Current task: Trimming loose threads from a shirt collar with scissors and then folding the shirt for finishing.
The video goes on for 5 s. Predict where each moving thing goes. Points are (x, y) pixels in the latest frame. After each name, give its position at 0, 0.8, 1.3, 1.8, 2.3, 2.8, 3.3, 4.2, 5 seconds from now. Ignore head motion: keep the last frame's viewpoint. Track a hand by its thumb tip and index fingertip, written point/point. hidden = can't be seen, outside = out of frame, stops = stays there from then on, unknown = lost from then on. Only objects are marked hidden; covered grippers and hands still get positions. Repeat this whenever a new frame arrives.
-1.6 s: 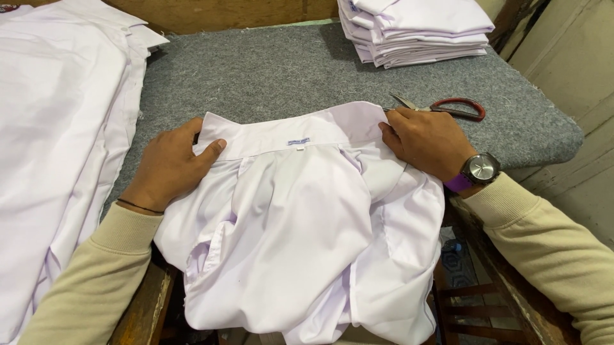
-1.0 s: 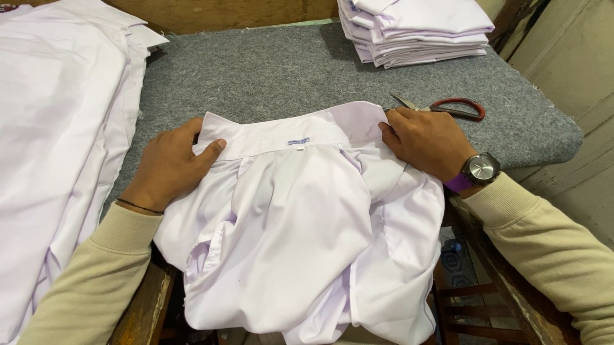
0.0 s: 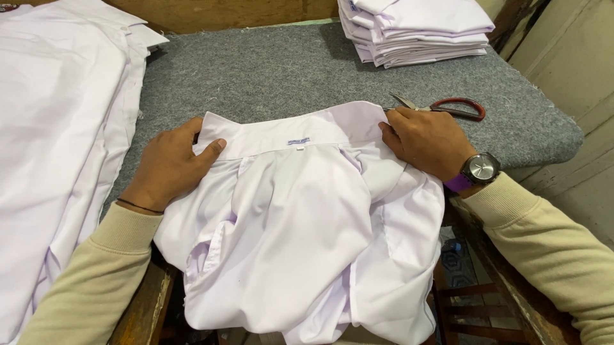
left hand: (218, 141)/(206, 144) (218, 142)/(206, 144) (211, 142)/(187, 117) (312, 169)/(310, 140) (242, 152)/(245, 139) (191, 146)/(177, 127) (304, 156)/(302, 128) (201, 156)/(191, 150) (200, 149)/(203, 132)
right hand: (382, 127)/(397, 129) (382, 127)/(396, 130) (383, 120)/(393, 105) (312, 163)/(308, 134) (351, 140)/(350, 122) (384, 125)/(379, 116) (308, 162)/(302, 133) (388, 126)/(390, 119) (394, 128)/(401, 117)

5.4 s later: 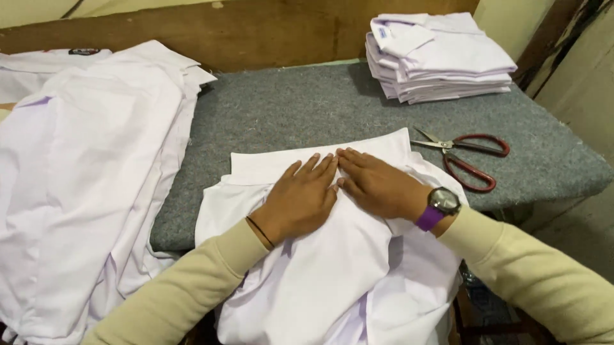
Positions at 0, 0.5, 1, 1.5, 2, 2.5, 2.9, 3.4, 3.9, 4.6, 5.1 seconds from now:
white collared shirt: (331, 247) (330, 245) (330, 247) (322, 190) (319, 169) (319, 172) (336, 231) (342, 258) (330, 300) (340, 236) (343, 243)
left hand: (334, 190)/(334, 164) (252, 181)/(245, 163) (238, 182)/(230, 167) (200, 91)/(198, 83) (209, 50)/(208, 40) (174, 96)/(173, 73) (228, 194)/(230, 167) (179, 271)/(198, 249) (141, 275)/(166, 253) (234, 152)/(236, 159) (263, 163)/(262, 145)
right hand: (339, 183)/(332, 160) (389, 163)/(378, 155) (405, 163)/(414, 152) (420, 67)/(425, 66) (399, 30)/(403, 30) (455, 62)/(474, 17) (435, 183)/(425, 160) (489, 306)/(472, 296) (518, 255)/(506, 248) (431, 133)/(428, 138) (390, 155)/(391, 133)

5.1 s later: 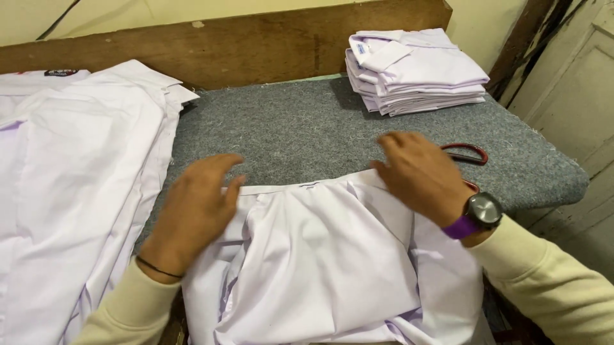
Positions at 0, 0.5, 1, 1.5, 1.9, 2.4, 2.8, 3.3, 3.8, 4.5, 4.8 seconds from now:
white collared shirt: (331, 259) (326, 264) (329, 263) (331, 259) (331, 258) (331, 260) (331, 259) (333, 261) (336, 262) (339, 270) (329, 271)
left hand: (247, 181)/(246, 162) (284, 205)/(274, 190) (227, 199)/(220, 208) (223, 199)/(216, 192) (223, 192)/(222, 182) (224, 192)/(225, 182) (227, 192)/(227, 183) (228, 189)/(231, 177) (338, 179)/(341, 174) (306, 189)/(309, 185) (264, 194)/(262, 195)
right hand: (373, 168)/(373, 146) (340, 196)/(341, 182) (387, 175)/(386, 177) (396, 169)/(404, 175) (399, 168)/(390, 178) (404, 167)/(396, 162) (410, 161)/(400, 165) (409, 163)/(400, 159) (401, 171)/(392, 163) (370, 189)/(371, 185) (379, 189)/(397, 184)

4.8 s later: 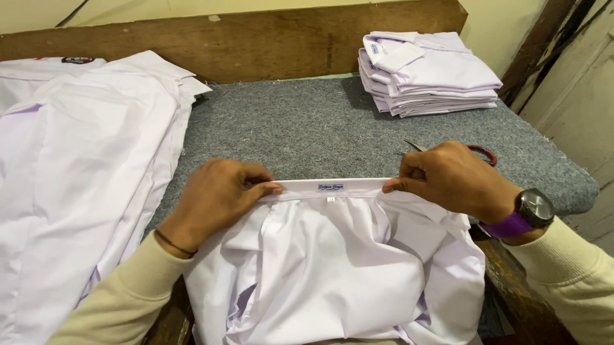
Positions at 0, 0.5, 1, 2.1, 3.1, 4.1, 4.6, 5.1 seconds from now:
left hand: (276, 187)/(273, 187) (243, 189)/(237, 191) (230, 189)/(232, 183) (236, 178)/(234, 173) (253, 195)/(249, 180) (253, 194)/(248, 186) stops
right hand: (389, 188)/(407, 183) (391, 186)/(425, 174) (422, 176)/(420, 181) (417, 173)/(415, 166) (415, 179)/(406, 164) (409, 182)/(407, 170) stops

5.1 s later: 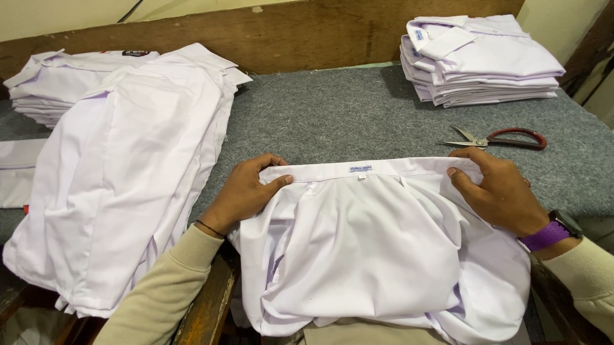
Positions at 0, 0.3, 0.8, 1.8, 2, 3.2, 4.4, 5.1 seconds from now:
white collared shirt: (378, 249) (377, 248) (375, 246) (378, 246) (375, 251) (378, 243) (369, 239) (365, 252)
left hand: (291, 178)/(287, 171) (277, 173)/(282, 163) (274, 165)/(278, 161) (337, 182)/(336, 159) (335, 179)/(339, 170) (266, 180)/(268, 184) (272, 157)/(266, 154) (347, 193)/(345, 173)
right hand: (452, 173)/(450, 161) (453, 172)/(451, 161) (458, 160)/(453, 159) (398, 179)/(395, 153) (391, 179)/(392, 167) (484, 180)/(481, 173) (443, 151)/(451, 151) (383, 186)/(379, 172)

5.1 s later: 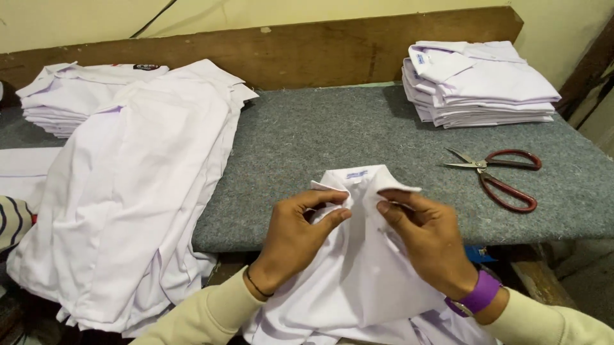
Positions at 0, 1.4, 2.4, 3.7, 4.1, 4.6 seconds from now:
white collared shirt: (365, 273) (363, 287) (361, 288) (370, 289) stops
left hand: (349, 215)/(346, 195) (357, 225)/(361, 210) (354, 225)/(354, 213) (363, 219)/(360, 209) (364, 220)/(359, 211) (364, 224)/(362, 211)
right hand: (383, 209)/(379, 194) (372, 221)/(368, 212) (368, 229)/(365, 216) (373, 223)/(368, 210) (372, 225)/(369, 216) (368, 228)/(367, 215)

